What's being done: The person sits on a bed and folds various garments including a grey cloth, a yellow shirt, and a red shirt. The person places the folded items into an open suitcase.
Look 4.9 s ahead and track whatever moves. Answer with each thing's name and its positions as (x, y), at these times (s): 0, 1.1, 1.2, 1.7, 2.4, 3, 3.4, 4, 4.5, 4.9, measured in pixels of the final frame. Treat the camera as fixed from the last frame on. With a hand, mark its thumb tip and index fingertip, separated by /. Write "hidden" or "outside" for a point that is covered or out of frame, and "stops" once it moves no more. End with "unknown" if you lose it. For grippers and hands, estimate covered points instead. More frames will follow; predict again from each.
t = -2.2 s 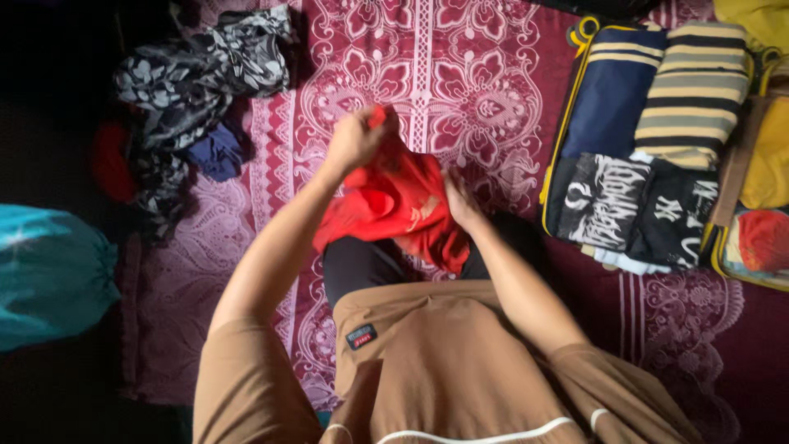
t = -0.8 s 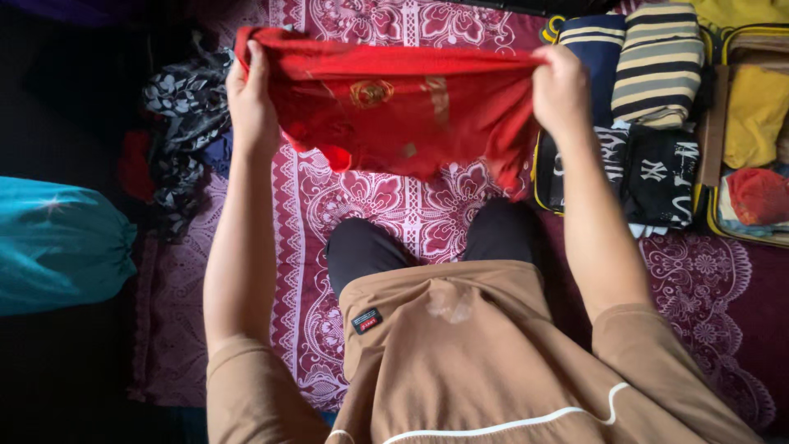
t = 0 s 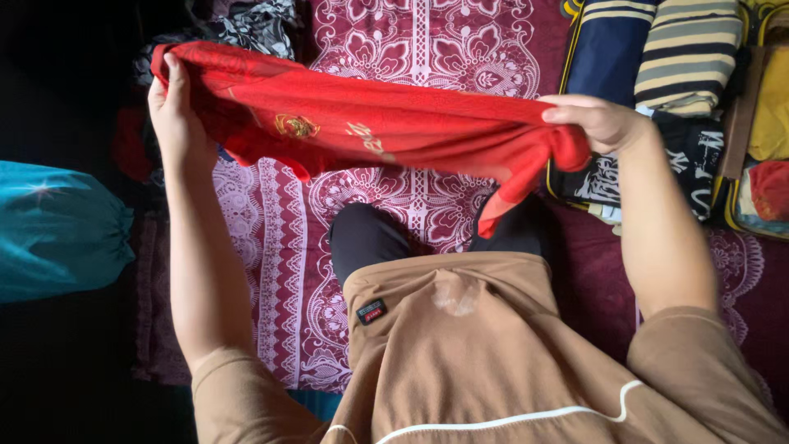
red football jersey: (376, 121) (351, 12) (349, 4) (408, 124) (407, 106) (407, 100) (408, 117) stops
left hand: (171, 58)/(189, 54) (169, 12)/(171, 5) (200, 63)/(202, 57) (320, 198)/(325, 197) (296, 119)/(297, 121) (310, 132)/(295, 134) (303, 156)/(292, 155) (313, 120)/(306, 118) (311, 124)/(291, 119) (304, 160)/(299, 169)
right hand: (547, 122)/(521, 114) (543, 16)/(554, 0) (541, 42)/(551, 28) (505, 192)/(508, 183) (511, 140)/(517, 134) (504, 125)/(519, 122) (510, 144)/(520, 138) (505, 122)/(511, 117) (512, 148)/(522, 146) (518, 148)/(526, 145)

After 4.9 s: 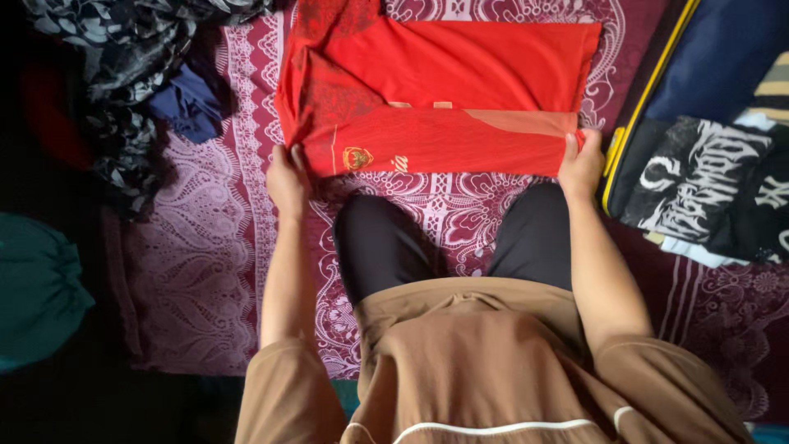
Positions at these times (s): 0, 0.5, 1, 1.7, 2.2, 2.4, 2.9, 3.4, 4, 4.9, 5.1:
red football jersey: (434, 96) (432, 104) (428, 107) (432, 95) (436, 97) (431, 105) (414, 96) (419, 106) (429, 105) (427, 106) (425, 114)
left hand: (295, 147)/(289, 158) (292, 153)/(282, 153) (311, 101)/(298, 100) (326, 59)/(300, 46) (319, 91)/(312, 65) (334, 97)/(324, 79) (294, 98)/(299, 79) (305, 139)/(310, 133) (326, 173)/(323, 161) (342, 10)/(340, 10) (311, 38)/(307, 40)
right hand: (571, 137)/(581, 133) (563, 154)/(576, 148) (538, 127)/(541, 124) (544, 47)/(553, 24) (403, 96)/(400, 76) (365, 102)/(358, 77) (341, 111)/(339, 88) (374, 148)/(366, 140) (389, 161)/(377, 152) (540, 61)/(542, 51) (543, 82)/(543, 70)

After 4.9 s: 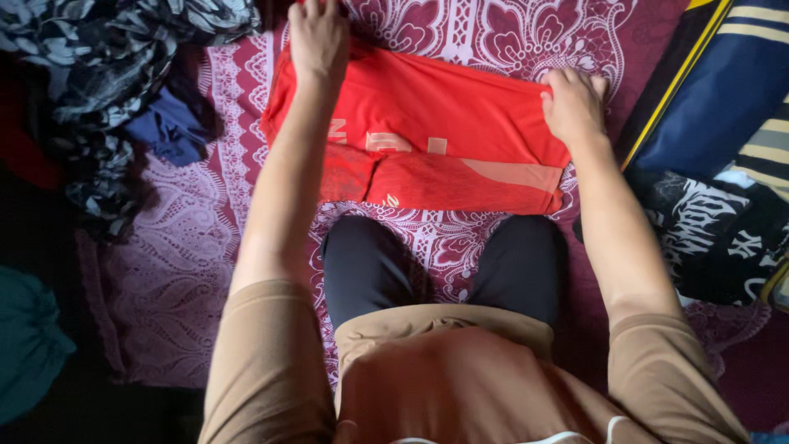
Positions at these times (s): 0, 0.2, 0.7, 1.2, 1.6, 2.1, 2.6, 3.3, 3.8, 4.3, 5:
red football jersey: (425, 133) (424, 143) (420, 168) (420, 165) (421, 165) (420, 159) (423, 167) (421, 165) (419, 181) (425, 173) (421, 180)
left hand: (339, 29)/(336, 27) (306, 60)/(300, 61) (287, 159)/(284, 154) (298, 177)/(283, 165) (298, 178)/(278, 166) (294, 194)/(284, 196) (277, 202)/(265, 192) (282, 197)/(272, 195) (300, 170)/(274, 157) (307, 162)/(278, 148) (325, 207)/(315, 203)
right hand: (542, 96)/(545, 86) (543, 117)/(545, 107) (538, 172)/(539, 159) (545, 174)/(557, 162) (560, 164)/(570, 165) (549, 201)/(558, 200) (549, 214)/(556, 211) (547, 214)/(553, 213) (548, 156)/(555, 162) (571, 148)/(579, 148) (541, 192)/(542, 190)

